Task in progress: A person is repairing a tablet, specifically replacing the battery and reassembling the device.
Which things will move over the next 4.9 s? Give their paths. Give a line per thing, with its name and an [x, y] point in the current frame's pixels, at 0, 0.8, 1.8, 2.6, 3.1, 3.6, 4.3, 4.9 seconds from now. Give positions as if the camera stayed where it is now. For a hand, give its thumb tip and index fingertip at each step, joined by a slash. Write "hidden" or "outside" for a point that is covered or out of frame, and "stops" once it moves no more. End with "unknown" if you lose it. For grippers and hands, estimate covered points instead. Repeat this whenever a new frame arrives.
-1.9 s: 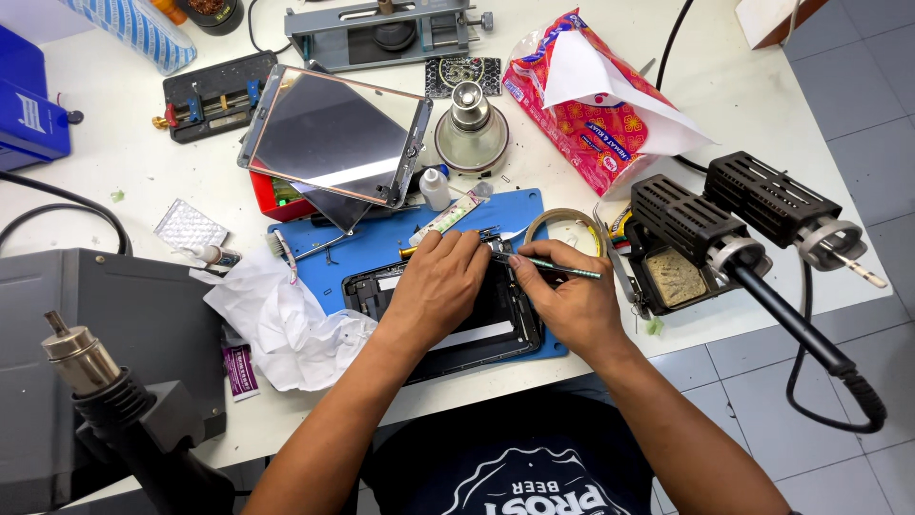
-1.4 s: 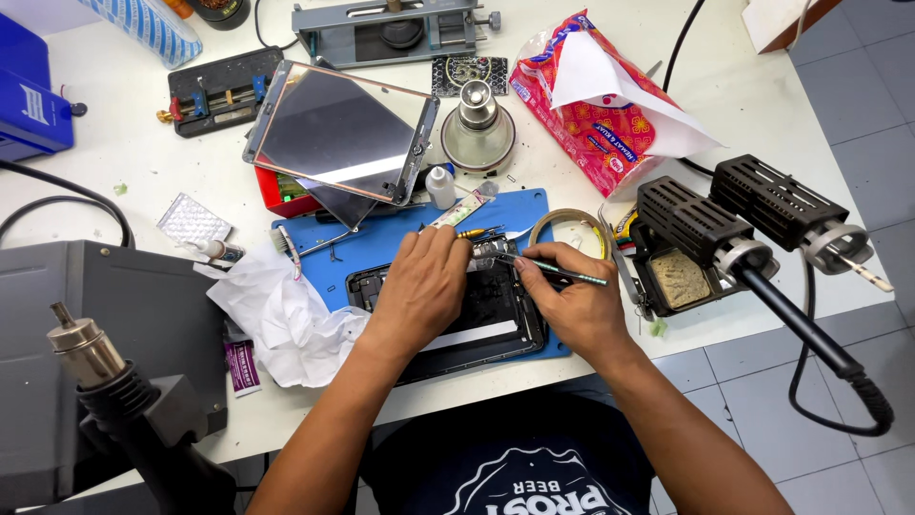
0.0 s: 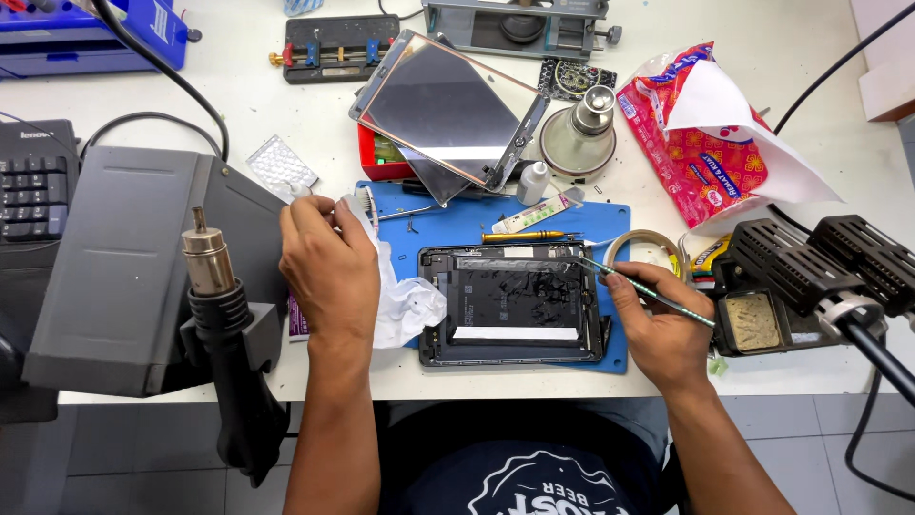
green metal tweezers: [646, 290] [656, 351] stops
white tape backing strip: [357, 207] [377, 211] stops
white tape backing strip: [515, 333] [515, 333] [516, 332] [516, 331] [515, 333] [515, 333] [517, 332] [482, 333]
left hand: [333, 208]/[327, 202] [534, 329]/[538, 322] [557, 340]/[562, 327] [566, 338]/[566, 333] [564, 338]/[567, 335] [563, 337]/[567, 335] [569, 339]/[568, 331] [569, 341]/[569, 335]
right hand: [613, 275]/[619, 268] [612, 344]/[618, 334] [617, 342]/[622, 335] stops

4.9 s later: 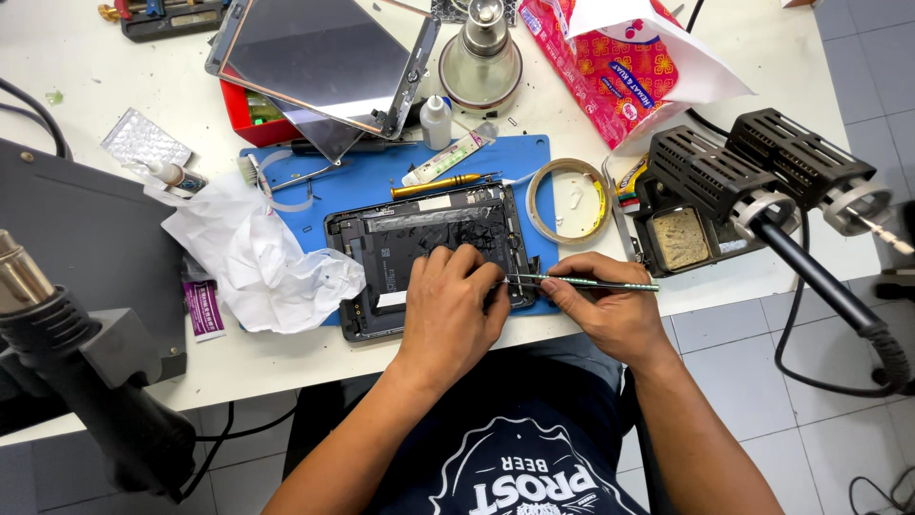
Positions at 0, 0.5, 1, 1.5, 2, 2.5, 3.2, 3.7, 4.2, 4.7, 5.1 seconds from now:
green metal tweezers: [586, 282] [584, 283] [584, 283] [582, 282] [582, 282] [589, 281] [563, 279] [431, 277] [368, 237] [259, 199] [256, 208]
white tape backing strip: [400, 298] [402, 297] [478, 284] [406, 295] [455, 284] [366, 292] [242, 308] [258, 288] [280, 215] stops
left hand: [499, 291]/[498, 284] [498, 291]/[495, 294] [467, 291]/[467, 287] [500, 286]/[495, 285] [444, 291]/[443, 292] [305, 307]/[305, 314] [209, 309]/[221, 315] [213, 283]/[213, 274] [181, 212]/[145, 173] [191, 299]/[193, 229] [233, 292]/[238, 240]
right hand: [547, 280]/[552, 274] [547, 282]/[551, 274] [545, 280]/[550, 274] [545, 280]/[549, 272] [545, 280]/[551, 273] [549, 278]/[554, 271] [527, 274]/[533, 266] [400, 277]/[399, 268] [331, 241]/[323, 230] [284, 272]/[256, 218] [302, 281]/[274, 252]

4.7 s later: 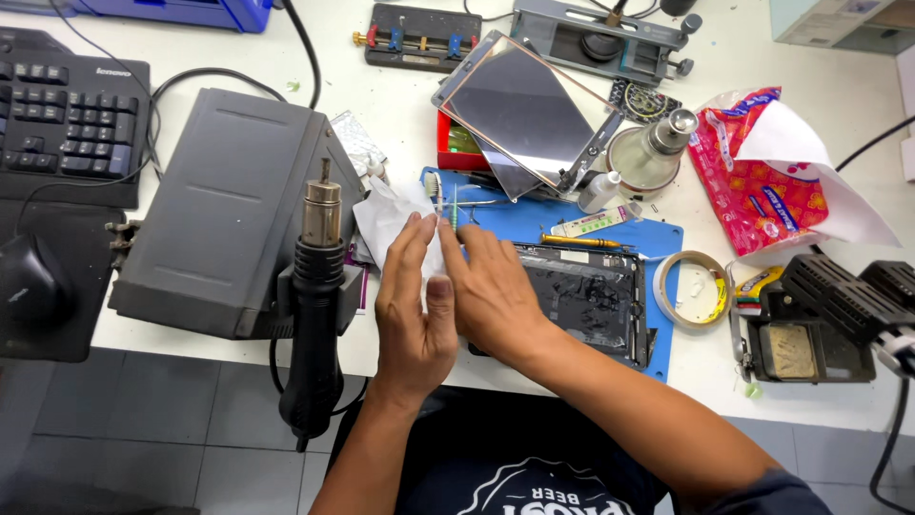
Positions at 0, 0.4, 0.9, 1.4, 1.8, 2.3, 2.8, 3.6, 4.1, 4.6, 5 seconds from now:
green metal tweezers: [455, 212] [441, 218] [439, 246] stops
flat black tablet battery: [569, 305] [569, 305] [569, 305] [567, 304] [572, 309] [601, 272] [579, 244] [591, 262] [532, 223] [554, 221] [554, 223]
left hand: [439, 277]/[436, 223] [455, 281]/[455, 241] [515, 317]/[515, 318] [558, 366]/[538, 350] [560, 371]/[539, 351] [565, 369]/[558, 340] [561, 320]/[598, 284] [558, 363]/[589, 249] [519, 314]/[526, 217] [537, 315]/[543, 217] [537, 314]/[542, 215]
right hand: [445, 277]/[442, 226] [450, 288]/[438, 257] [568, 315]/[580, 258] [563, 305]/[572, 247] [577, 282]/[577, 263] [649, 236]/[635, 246] [629, 218]/[611, 225] [611, 264]/[605, 259] [601, 310]/[602, 311] [693, 265]/[686, 257] [583, 312]/[585, 284]

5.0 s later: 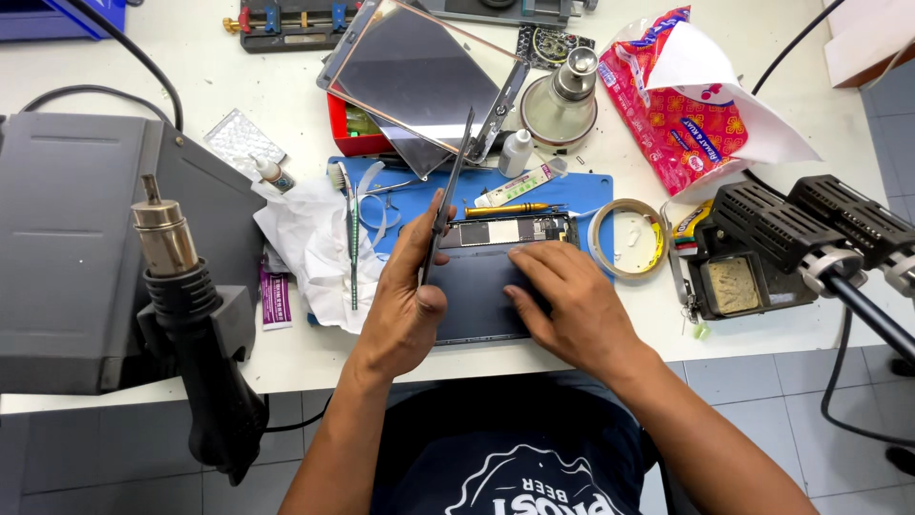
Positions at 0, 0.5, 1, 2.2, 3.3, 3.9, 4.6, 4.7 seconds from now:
flat black tablet battery: [448, 200] [473, 231] [507, 290] [501, 287] [493, 289] stops
left hand: [427, 307]/[441, 192] [456, 311]/[460, 205] [520, 349]/[489, 258] [515, 351]/[485, 257] [517, 351]/[486, 260] [516, 351]/[487, 260] [516, 347]/[485, 262] [513, 334]/[484, 261]
right hand: [511, 286]/[508, 256] [547, 294]/[537, 289] [559, 282]/[557, 259] [540, 269]/[541, 242] [532, 257]/[526, 242] stops

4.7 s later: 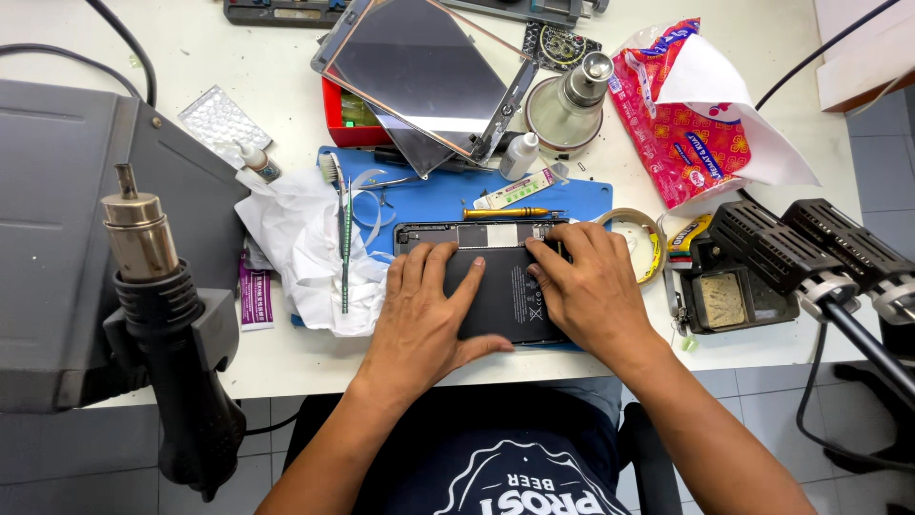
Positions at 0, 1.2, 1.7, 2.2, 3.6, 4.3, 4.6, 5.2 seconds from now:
left hand: [508, 343]/[480, 266] [497, 322]/[474, 268] [495, 320]/[496, 281] [494, 320]/[493, 279] [489, 328]/[488, 278] [487, 331]/[481, 269] stops
right hand: [533, 261]/[530, 247] [569, 269]/[560, 249] [554, 320]/[549, 297] [548, 325]/[540, 311] [473, 406]/[498, 282] [471, 378]/[500, 270] [464, 369]/[495, 261] [597, 273]/[585, 228]

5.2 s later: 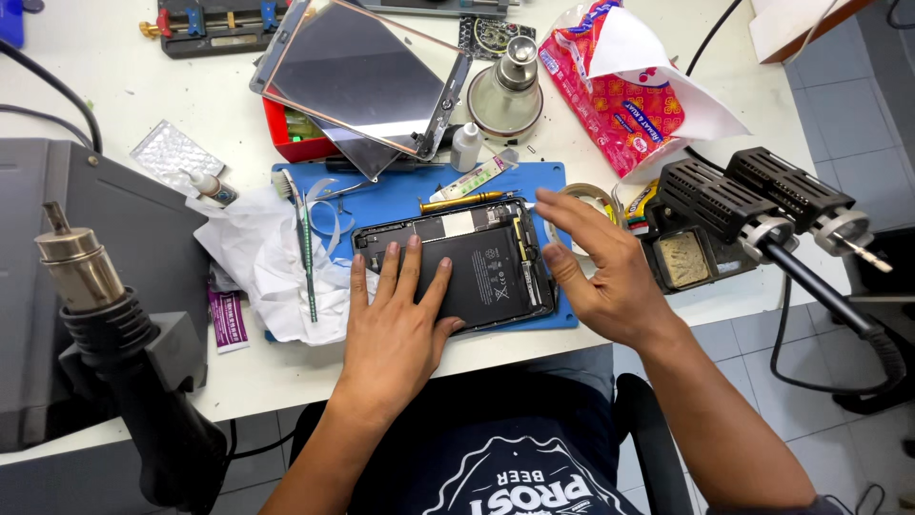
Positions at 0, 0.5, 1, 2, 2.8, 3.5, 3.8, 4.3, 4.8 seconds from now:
roll of double-sided tape: [585, 219] [585, 219] [585, 219] [585, 219] [585, 219] [534, 219] [512, 213] stops
left hand: [460, 321]/[447, 265] [461, 320]/[446, 265] [463, 320]/[450, 265] [462, 323]/[449, 262] [463, 322]/[449, 261] [423, 295]/[380, 261] stops
right hand: [548, 249]/[530, 207] [555, 301]/[532, 296] [505, 226]/[499, 220] [489, 227]/[483, 230] [489, 230]/[490, 234] [416, 243]/[404, 231] [395, 252]/[374, 238] [397, 245]/[370, 232] [401, 259]/[376, 236]

